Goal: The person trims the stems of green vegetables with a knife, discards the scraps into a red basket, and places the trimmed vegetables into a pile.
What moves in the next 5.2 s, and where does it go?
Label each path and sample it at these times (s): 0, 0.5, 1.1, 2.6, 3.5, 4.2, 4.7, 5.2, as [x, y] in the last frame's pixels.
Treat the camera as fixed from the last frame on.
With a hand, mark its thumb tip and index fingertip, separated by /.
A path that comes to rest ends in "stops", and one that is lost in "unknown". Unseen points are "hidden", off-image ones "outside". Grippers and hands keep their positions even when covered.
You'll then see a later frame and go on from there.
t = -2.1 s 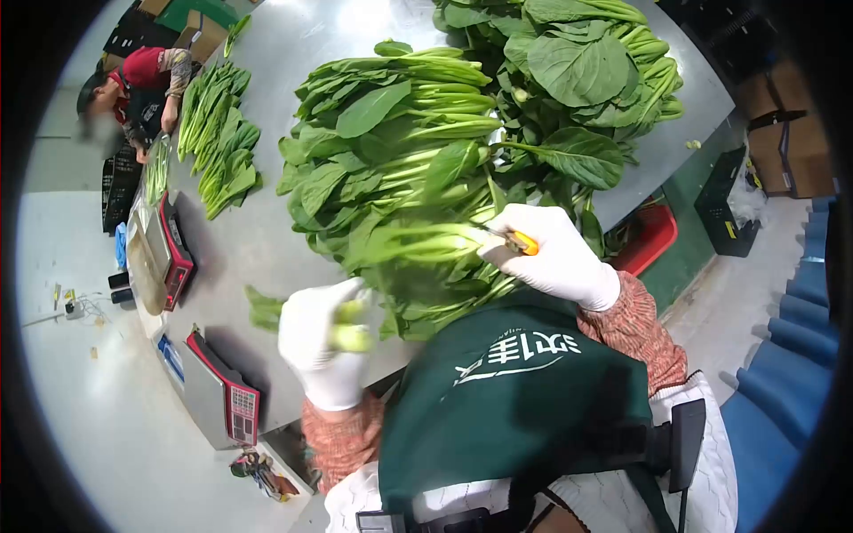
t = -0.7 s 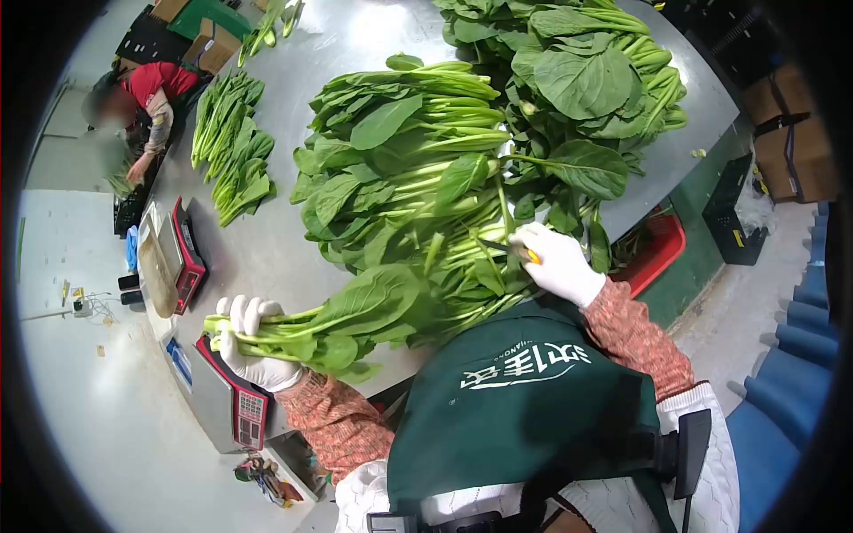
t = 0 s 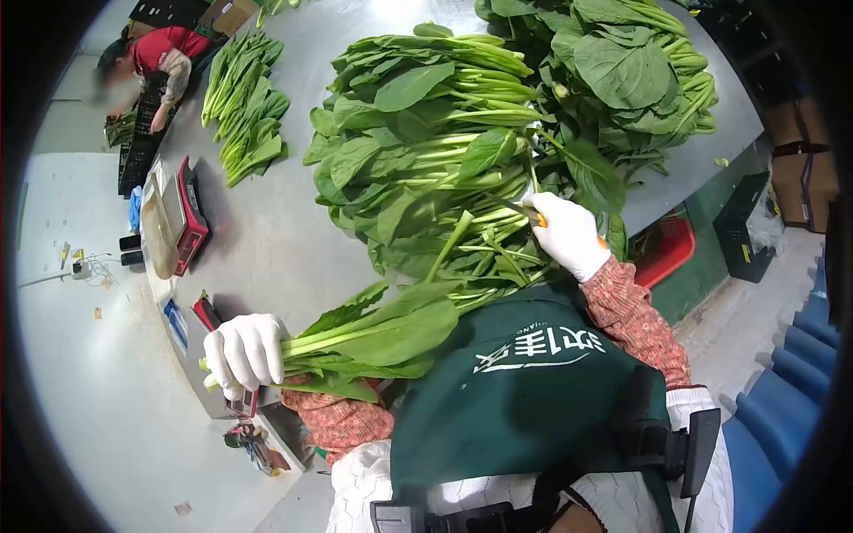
orange-handled knife: [536, 217] [548, 217] [643, 231] [524, 270] [594, 188] [554, 253] [570, 217] [556, 222]
bunch of leafy greens: [349, 342] [334, 309] [326, 300] [405, 286] [336, 299] [453, 301] [357, 277] [271, 278]
left hand: [235, 402]/[227, 383] [350, 295]/[339, 275] [357, 283]/[348, 265] [452, 283]/[458, 258] [357, 277]/[347, 263] [494, 318]/[506, 293] [222, 324]/[195, 283] [193, 313]/[190, 300]
right hand: [538, 222]/[531, 205] [524, 229]/[537, 211] [582, 217]/[591, 191] [496, 290]/[504, 267] [555, 190]/[559, 186] [544, 247]/[530, 215] [553, 212]/[537, 194] [537, 223]/[523, 210]

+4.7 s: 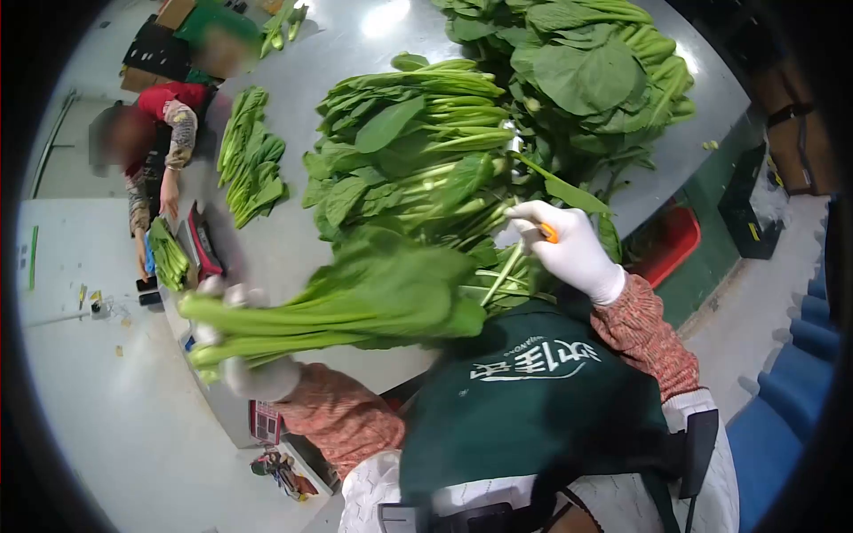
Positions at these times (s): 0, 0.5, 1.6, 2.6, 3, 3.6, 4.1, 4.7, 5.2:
orange-handled knife: [545, 231] [535, 236] [503, 226] [525, 171] [544, 205] [528, 247] [527, 270] [489, 265] [494, 239]
bunch of leafy greens: [340, 309] [282, 313] [268, 212] stops
bunch of leafy greens: hidden hidden hidden hidden [434, 236] [420, 267] [440, 268] [340, 314] [353, 308]
left hand: [236, 353]/[212, 321] [213, 347]/[209, 336] [230, 246]/[261, 253] [248, 246]/[256, 229] [410, 272]/[405, 250] [458, 272]/[450, 246] [445, 274]/[438, 248] [359, 295]/[346, 298] [365, 291]/[357, 295]
right hand: [529, 228]/[511, 213] [517, 240]/[503, 228] [487, 233]/[487, 215] [495, 167]/[496, 159] [506, 212]/[508, 207] [490, 246]/[488, 232] [513, 272]/[514, 276] [488, 264]/[465, 231] [477, 243]/[482, 229]

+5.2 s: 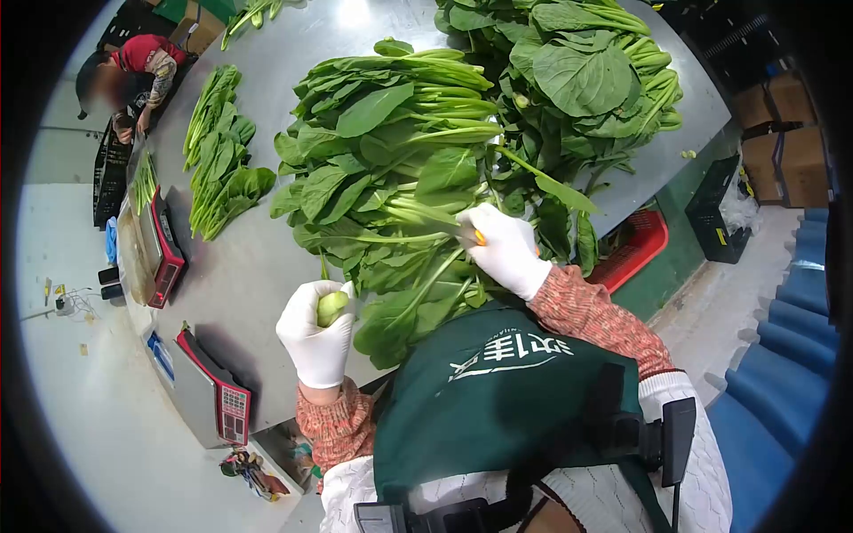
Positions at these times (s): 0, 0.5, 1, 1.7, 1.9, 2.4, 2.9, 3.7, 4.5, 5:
orange-handled knife: [477, 236] [481, 268] [492, 266] [486, 288] [476, 299] [473, 191] [471, 200] [528, 272] [513, 247] [513, 243]
bunch of leafy greens: [332, 308] [337, 293] [375, 298] [419, 315] [377, 314] [292, 312] [308, 303] [413, 319] [277, 328] [263, 272]
left hand: [344, 289]/[336, 293] [407, 291]/[417, 246] [426, 285]/[426, 253] [453, 323]/[448, 287] [417, 314]/[417, 291] [299, 295]/[293, 279] [324, 285]/[311, 276] [435, 320]/[444, 280] [168, 347]/[163, 314] [200, 307]/[205, 298]
right hand: [459, 239]/[465, 225] [449, 277]/[450, 257] [482, 262]/[472, 240] [457, 310]/[460, 290] [459, 317]/[465, 300] [462, 194]/[457, 170] [458, 205]/[458, 188] [486, 289]/[472, 267] [498, 254]/[488, 237] [500, 250]/[488, 237]

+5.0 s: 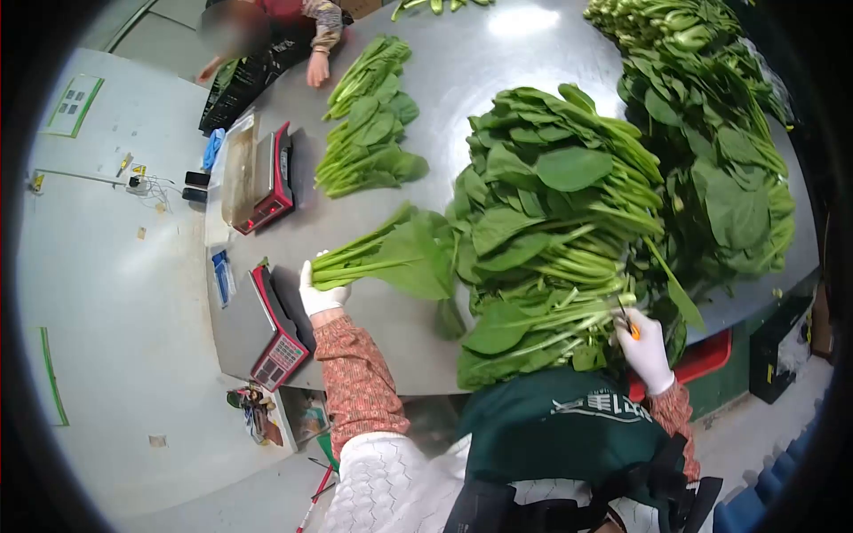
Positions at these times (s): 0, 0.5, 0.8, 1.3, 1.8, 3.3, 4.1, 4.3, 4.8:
orange-handled knife: [632, 328] [622, 316] [628, 294] [626, 294] [660, 333] [615, 354] [617, 304] [625, 308] [677, 312]
bunch of leafy greens: [386, 256] [355, 160] [367, 166] [367, 166] hidden hidden hidden hidden hidden
bunch of leafy greens: hidden hidden [565, 289] [558, 291] [558, 327] [554, 347] [506, 343] [487, 337] [516, 354]
left hand: [305, 260]/[313, 253] [299, 159]/[304, 166] [349, 212]/[357, 211] [458, 286]/[457, 268] [589, 340]/[609, 307] [575, 362]/[579, 342] [521, 340]/[514, 330] [501, 335]/[493, 323] [530, 337]/[531, 329]
right hand: [620, 330]/[614, 315] [607, 314]/[606, 304] [618, 284]/[618, 262] [606, 297]/[615, 282] [628, 330]/[627, 320] [587, 365]/[593, 340] [613, 306]/[618, 288] [613, 311]/[621, 301] [659, 294]/[647, 309]

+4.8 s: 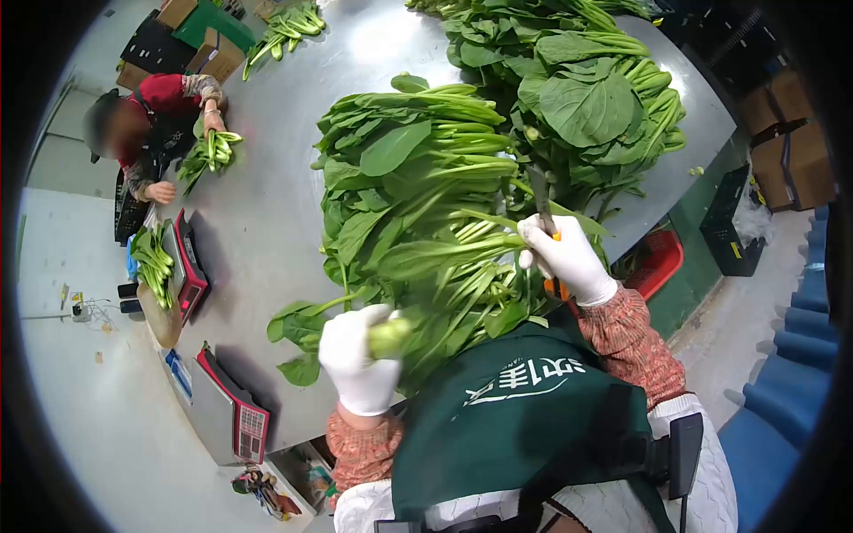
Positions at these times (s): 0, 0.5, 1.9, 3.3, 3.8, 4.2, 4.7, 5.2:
orange-handled knife: [553, 233] [504, 293] [510, 243] [485, 286] [470, 248] [504, 243] [497, 264] [483, 294]
bunch of leafy greens: [382, 338] [419, 312] [364, 336] [352, 343] [346, 342] [357, 343] [398, 316] [400, 305]
left hand: [393, 319]/[383, 311] [448, 308]/[438, 293] [386, 340]/[375, 322] [371, 339]/[358, 326] [371, 336]/[359, 325] [384, 332]/[372, 322] [444, 326]/[444, 297] [425, 309]/[411, 293]
right hand: [521, 224]/[519, 245] [488, 293]/[476, 263] [507, 246]/[495, 220] [482, 287]/[461, 273] [469, 258]/[473, 240] [477, 270]/[473, 259] [473, 301]/[459, 266] [473, 293]/[463, 275]

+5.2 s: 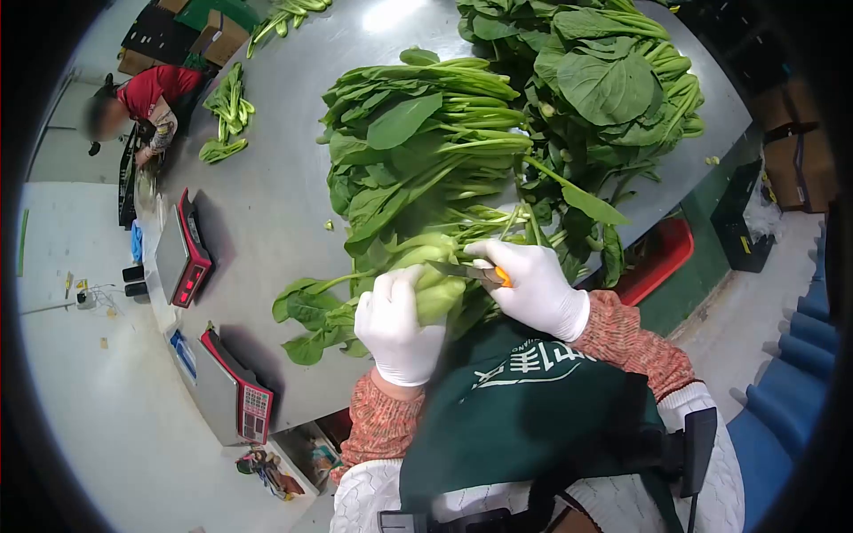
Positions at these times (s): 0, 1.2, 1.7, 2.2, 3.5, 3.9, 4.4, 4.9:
orange-handled knife: [494, 274] [508, 263] [546, 276] [559, 291] [544, 230] [531, 252] [541, 241] [528, 164]
bunch of leafy greens: [407, 286] [262, 330] [270, 268] [240, 174] [257, 171] stops
bunch of leafy greens: hidden hidden hidden hidden [464, 235] [454, 252] [457, 264] [400, 292]
left hand: [433, 290]/[418, 273] [180, 367]/[172, 325] [211, 280]/[218, 266] [207, 204]/[221, 205] [471, 270]/[479, 244] [472, 253]/[461, 227] [458, 266]/[456, 221] [415, 276]/[407, 268]
right hand: [484, 273]/[474, 254] [494, 270]/[485, 263] [541, 279]/[530, 259] [553, 291]/[547, 271] [525, 251]/[532, 244] [516, 242]/[514, 224] [511, 250]/[489, 223] [510, 167]/[517, 165]

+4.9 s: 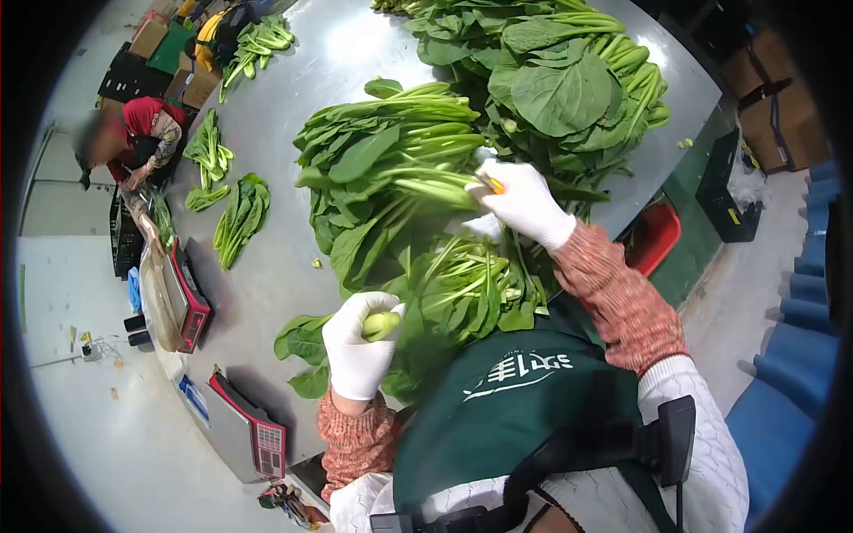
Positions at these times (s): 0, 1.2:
orange-handled knife: [493, 185] [509, 290]
bunch of leafy greens: [384, 326] [361, 345]
left hand: [396, 309]/[387, 304] [422, 343]/[424, 312]
right hand: [476, 191]/[482, 188] [473, 306]/[479, 298]

